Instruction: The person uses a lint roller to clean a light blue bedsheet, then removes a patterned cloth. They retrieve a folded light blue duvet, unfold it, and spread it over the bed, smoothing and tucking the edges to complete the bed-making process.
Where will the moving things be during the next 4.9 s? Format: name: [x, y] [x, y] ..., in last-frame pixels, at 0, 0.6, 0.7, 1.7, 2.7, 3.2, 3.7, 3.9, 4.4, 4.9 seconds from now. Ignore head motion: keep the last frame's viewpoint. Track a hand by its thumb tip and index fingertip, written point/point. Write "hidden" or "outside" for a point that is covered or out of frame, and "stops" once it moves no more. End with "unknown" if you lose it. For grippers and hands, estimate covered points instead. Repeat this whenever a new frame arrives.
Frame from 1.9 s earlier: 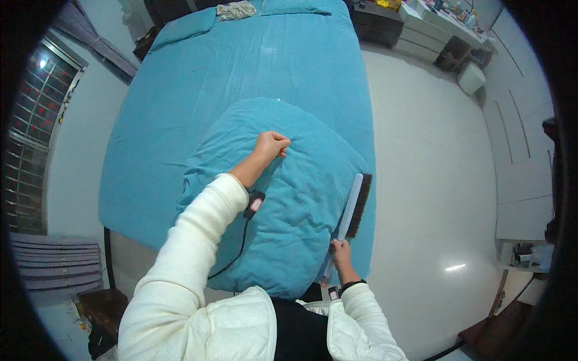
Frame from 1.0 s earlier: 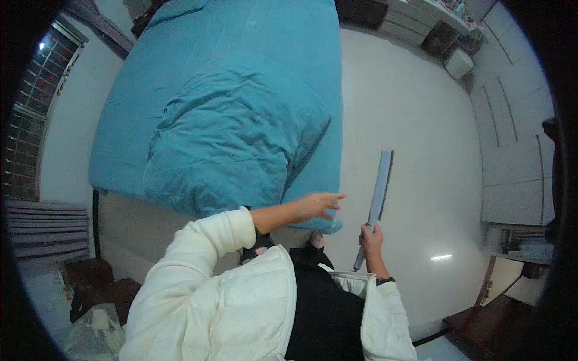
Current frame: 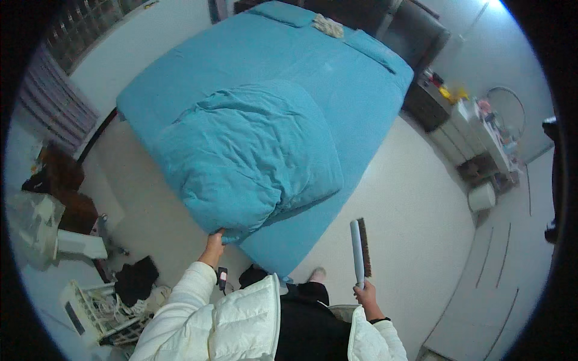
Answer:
light blue duvet: [248, 155] [351, 173] [368, 179] [316, 79] [299, 67] [275, 80] [296, 93] [294, 108] [297, 96] [275, 118]
long-handled bed brush: [360, 257] [393, 230] [390, 229] [401, 184] [361, 95] [333, 75] [325, 64] [320, 74] [309, 51] [348, 77]
left hand: [223, 229]/[221, 224] [168, 186]/[173, 179] [180, 196]/[183, 188] [325, 6]/[317, 5] [291, 121]/[266, 123] [316, 88]/[293, 92] [350, 142]/[338, 140] [355, 160]/[343, 160] [263, 175]/[259, 191] [214, 195]/[209, 203]
right hand: [355, 287]/[357, 285] [396, 254]/[397, 253] [396, 252]/[396, 251] [411, 198]/[411, 198] [378, 105]/[376, 100] [350, 85]/[345, 78] [342, 79]/[337, 72] [332, 87]/[327, 81] [324, 62]/[320, 59] [363, 81]/[363, 77]

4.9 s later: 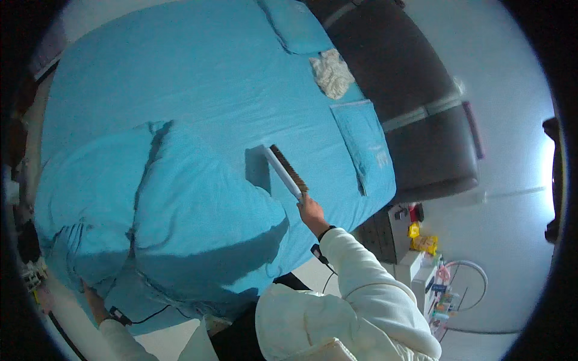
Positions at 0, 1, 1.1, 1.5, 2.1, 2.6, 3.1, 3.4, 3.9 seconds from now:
light blue duvet: [158, 212] [128, 200] [139, 196] [132, 191] [135, 201] [121, 146] [193, 139] [217, 139] [217, 139]
long-handled bed brush: [289, 176] [278, 268] [278, 268] [278, 268] [278, 268] [278, 268] [278, 268] [278, 268] [342, 210]
left hand: [87, 281]/[86, 279] [144, 283]/[138, 264] [180, 312]/[181, 295] [207, 328]/[211, 314] [184, 304]/[175, 302] [82, 282]/[70, 274] [51, 281]/[42, 276] [123, 299]/[114, 295] [182, 277]/[170, 267]
right hand: [298, 205]/[303, 196] [203, 179]/[178, 148] [153, 195]/[103, 197] [142, 283]/[134, 300] [134, 291]/[116, 293] [184, 52]/[192, 43] [360, 122]/[372, 121] [297, 225]/[299, 226] [308, 231]/[308, 230]

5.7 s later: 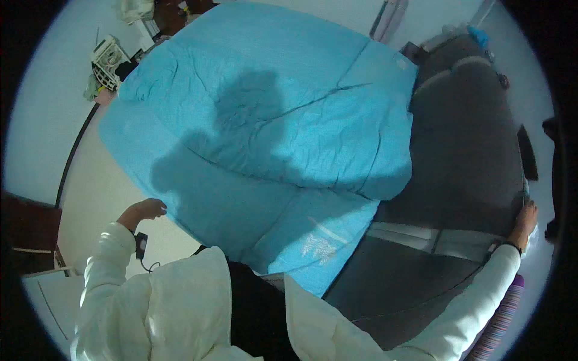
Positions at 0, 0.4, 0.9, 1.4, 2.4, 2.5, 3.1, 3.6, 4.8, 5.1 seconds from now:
light blue duvet: [266, 122] [266, 122] [270, 125] [263, 125] [267, 122] [265, 126] [262, 158] [297, 110] [220, 135] [192, 130]
long-handled bed brush: [527, 171] [517, 138] stops
left hand: [164, 215]/[165, 211] [180, 217]/[182, 212] [141, 246]/[141, 248] [188, 207]/[190, 207] [218, 188]/[220, 176] [218, 188]/[221, 176] [215, 176]/[218, 180] [156, 73]/[156, 63] [141, 225]/[148, 225] [103, 243]/[107, 242]
right hand: [524, 203]/[526, 199] [493, 173]/[496, 162] [382, 171]/[406, 169] [379, 156]/[384, 160] [310, 171]/[306, 151] [305, 179]/[302, 166] [289, 302]/[284, 287] [438, 234]/[446, 222] [256, 232]/[260, 227] [195, 217]/[199, 210]

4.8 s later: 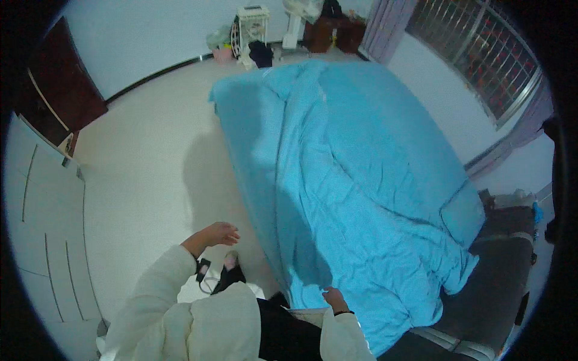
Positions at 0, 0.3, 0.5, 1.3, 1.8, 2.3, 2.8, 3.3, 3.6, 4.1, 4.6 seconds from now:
light blue duvet: [352, 203] [336, 181] [336, 181] [321, 118] [300, 123] [281, 85] [277, 81] [272, 63] [283, 84] [286, 108] [294, 107]
left hand: [235, 229]/[237, 231] [155, 197]/[160, 198] [141, 192]/[146, 193] [137, 146]/[139, 150] [167, 104]/[168, 108] [220, 87]/[219, 95] [246, 67]/[248, 76] [274, 31]/[276, 38] [270, 50]/[270, 52] [258, 71]/[262, 73] [257, 63]/[255, 63]
right hand: [321, 295]/[323, 292] [276, 250]/[281, 245] [259, 208]/[267, 201] [292, 119]/[305, 117] [234, 143]/[233, 144] [253, 89]/[263, 87] [206, 89]/[213, 93] [210, 48]/[221, 53] [212, 65]/[221, 68] [226, 96]/[232, 96] [218, 98]/[218, 102]

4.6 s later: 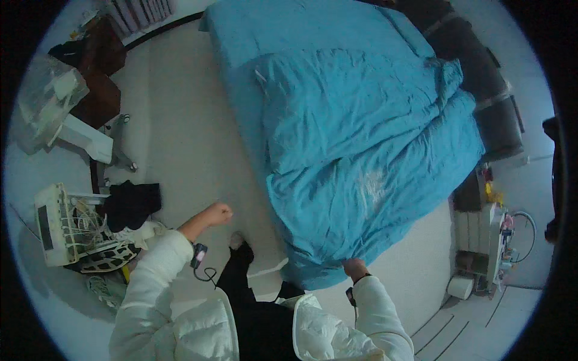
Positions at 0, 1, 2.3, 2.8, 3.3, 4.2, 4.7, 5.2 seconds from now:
light blue duvet: [357, 149] [385, 117] [314, 3] [282, 13] outside outside [343, 128] [343, 128]
left hand: [231, 214]/[229, 218] [114, 124]/[119, 129] outside [228, 4]/[222, 11] outside [182, 6]/[187, 7] outside outside
right hand: [344, 264]/[344, 263] [313, 153]/[313, 156] outside/[233, 3] [187, 13]/[194, 17] outside [165, 13]/[172, 13] outside outside/[196, 0]

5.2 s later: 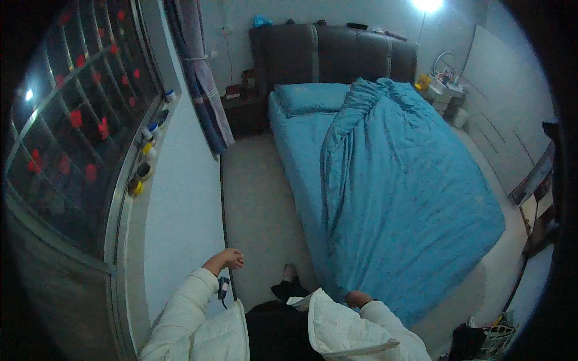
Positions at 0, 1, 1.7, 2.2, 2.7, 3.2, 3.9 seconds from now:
light blue pillow with tree print: [313, 97] [313, 97] [313, 97] [313, 97] [313, 97] [287, 106] [289, 105]
left hand: [243, 255]/[243, 258] [234, 153]/[231, 156] [250, 109]/[247, 116] [259, 108]/[257, 111] [257, 99]/[260, 98] [255, 102]/[256, 102] [233, 111]/[235, 111]
right hand: [348, 301]/[350, 303] [305, 204]/[305, 207] [286, 144]/[292, 144] [277, 149]/[276, 150] [275, 140]/[274, 143] [290, 121]/[296, 121] [275, 141]/[280, 138]

